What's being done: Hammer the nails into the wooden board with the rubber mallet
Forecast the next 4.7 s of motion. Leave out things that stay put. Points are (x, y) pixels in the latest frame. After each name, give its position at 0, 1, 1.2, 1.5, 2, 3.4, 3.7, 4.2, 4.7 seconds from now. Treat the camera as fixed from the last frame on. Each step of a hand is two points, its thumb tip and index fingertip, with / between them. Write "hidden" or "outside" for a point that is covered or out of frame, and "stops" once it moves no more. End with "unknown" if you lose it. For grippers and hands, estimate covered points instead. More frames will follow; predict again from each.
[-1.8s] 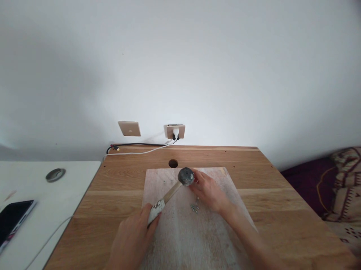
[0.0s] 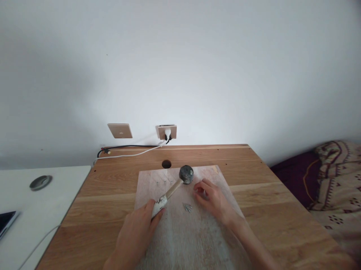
rubber mallet with white-wrapped wooden handle: (173, 189) (169, 189) (176, 188) (183, 187) (177, 187) (176, 188) (184, 185) (190, 185) (181, 180)
left hand: (159, 210)/(156, 216) (155, 213)/(153, 218) (162, 210)/(159, 215) (168, 205)/(165, 208) (164, 207)/(161, 211) (165, 208)/(161, 214) (173, 204)/(168, 208) (177, 201)/(172, 202) (170, 198)/(166, 203)
right hand: (196, 193)/(193, 193) (193, 181)/(190, 179) (194, 181)/(192, 174) (202, 192)/(200, 189) (197, 205)/(194, 209) (203, 180)/(198, 175) (201, 180)/(200, 173) (199, 203)/(192, 201) (189, 207)/(183, 210)

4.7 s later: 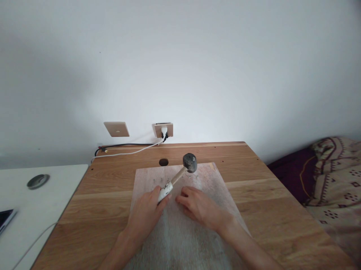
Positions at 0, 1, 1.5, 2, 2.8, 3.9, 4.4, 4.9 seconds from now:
rubber mallet with white-wrapped wooden handle: (177, 177) (188, 180) (197, 181) (202, 202) (201, 211) stops
pale wooden board: (183, 220) (183, 220) (183, 220) (183, 220) (193, 217) (238, 208) (183, 210) (181, 209)
left hand: (167, 195)/(163, 200) (175, 198)/(170, 202) (184, 197)/(178, 197) (178, 225)/(181, 221) (164, 256)/(172, 232) (214, 246)/(209, 224) (151, 256)/(149, 233) (170, 261)/(170, 250)
right hand: (185, 204)/(179, 206) (207, 177)/(206, 176) (217, 181)/(222, 168) (236, 188)/(243, 178) (258, 240)/(243, 219) (309, 242)/(286, 226) (239, 226)/(233, 213) (225, 203)/(228, 188)

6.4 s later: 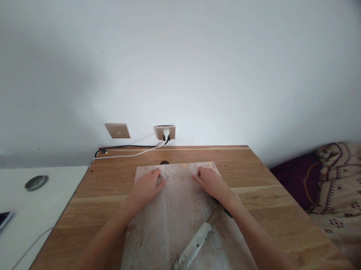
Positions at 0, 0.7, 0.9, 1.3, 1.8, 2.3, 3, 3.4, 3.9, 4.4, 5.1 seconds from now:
bunch of small metal nails: hidden hidden hidden hidden hidden (173, 187) (179, 196) (181, 196) (184, 197) (186, 197) (188, 199)
left hand: (163, 179)/(160, 180) (167, 175)/(163, 181) (167, 179)/(168, 181) (169, 171)/(168, 175) (179, 177)/(176, 178) (175, 176)/(178, 180) (182, 187)/(185, 189) (187, 208)/(185, 209) (178, 207)/(186, 210) (181, 200)/(189, 202) (180, 202)/(190, 205)
right hand: (194, 174)/(200, 178) (188, 174)/(193, 180) (190, 169)/(192, 174) (183, 171)/(190, 179) (196, 167)/(196, 176) (182, 179)/(183, 187) (208, 182)/(202, 180) (207, 191)/(203, 190) (211, 197)/(207, 195) (211, 199)/(207, 196) (209, 201)/(205, 197)

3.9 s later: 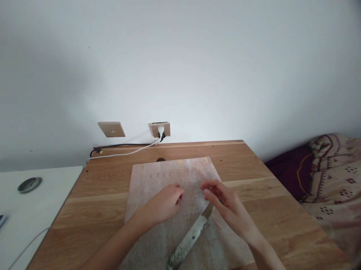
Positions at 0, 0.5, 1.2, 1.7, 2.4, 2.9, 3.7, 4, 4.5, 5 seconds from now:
pale wooden board: (178, 209) (178, 209) (178, 209) (178, 209) (178, 209) (179, 209) (123, 217) (123, 216) (153, 209) (183, 215)
left hand: (174, 203)/(182, 205) (177, 195)/(185, 197) (176, 198)/(186, 200) (175, 195)/(185, 198) (166, 198)/(175, 197) (131, 246)/(137, 225) (55, 252)/(65, 231) (50, 253)/(58, 234) (92, 253)/(95, 233) (132, 246)/(139, 241)
right hand: (205, 191)/(201, 189) (205, 193)/(202, 191) (203, 195)/(199, 192) (205, 196)/(201, 193) (217, 197)/(213, 193) (236, 206)/(229, 200) (189, 207)/(184, 213) (182, 212)/(179, 205) (201, 205)/(195, 190) (245, 212)/(239, 203)

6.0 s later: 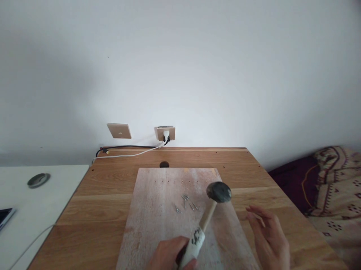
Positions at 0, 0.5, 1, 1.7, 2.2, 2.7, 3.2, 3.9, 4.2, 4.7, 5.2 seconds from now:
rubber mallet with white-wrapped wooden handle: (206, 217) (103, 206) (117, 202) (132, 198) (137, 196) (129, 200) (132, 200) (147, 193) (144, 194) (137, 197) (134, 200)
left hand: (195, 262)/(190, 256) (109, 231)/(103, 248) unknown
right hand: (249, 214)/(248, 210) (185, 213)/(175, 216) (165, 182)/(160, 184) (158, 183)/(154, 173) (181, 207)/(174, 214) (169, 181)/(162, 182) (166, 183)/(160, 185) (181, 182)/(175, 179) (191, 201)/(181, 203) (176, 190)/(171, 193) (171, 182)/(166, 184)

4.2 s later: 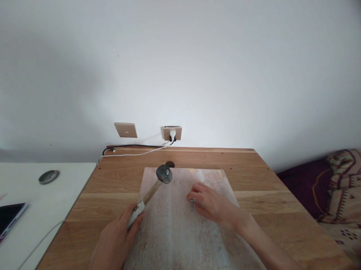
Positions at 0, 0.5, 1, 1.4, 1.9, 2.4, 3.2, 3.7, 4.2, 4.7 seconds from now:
rubber mallet with white-wrapped wooden handle: (150, 194) (143, 197) (141, 199) (154, 193) (152, 193) (154, 192) (160, 192) (150, 195) (144, 196) (141, 197)
left hand: (137, 213)/(139, 210) (131, 218)/(134, 214) (129, 220)/(131, 216) (142, 215)/(144, 210) (140, 214)/(142, 209) (142, 215)/(143, 210) (147, 213)/(148, 208) (139, 214)/(141, 210) (133, 217)/(134, 213) (131, 219)/(132, 214)
right hand: (198, 203)/(188, 205) (183, 191)/(178, 194) (177, 183)/(173, 184) (176, 183)/(172, 179) (176, 183)/(171, 169) (177, 183)/(173, 168) (197, 193)/(191, 190) (194, 200)/(192, 204) (192, 188)/(186, 185) (183, 189)/(176, 184)

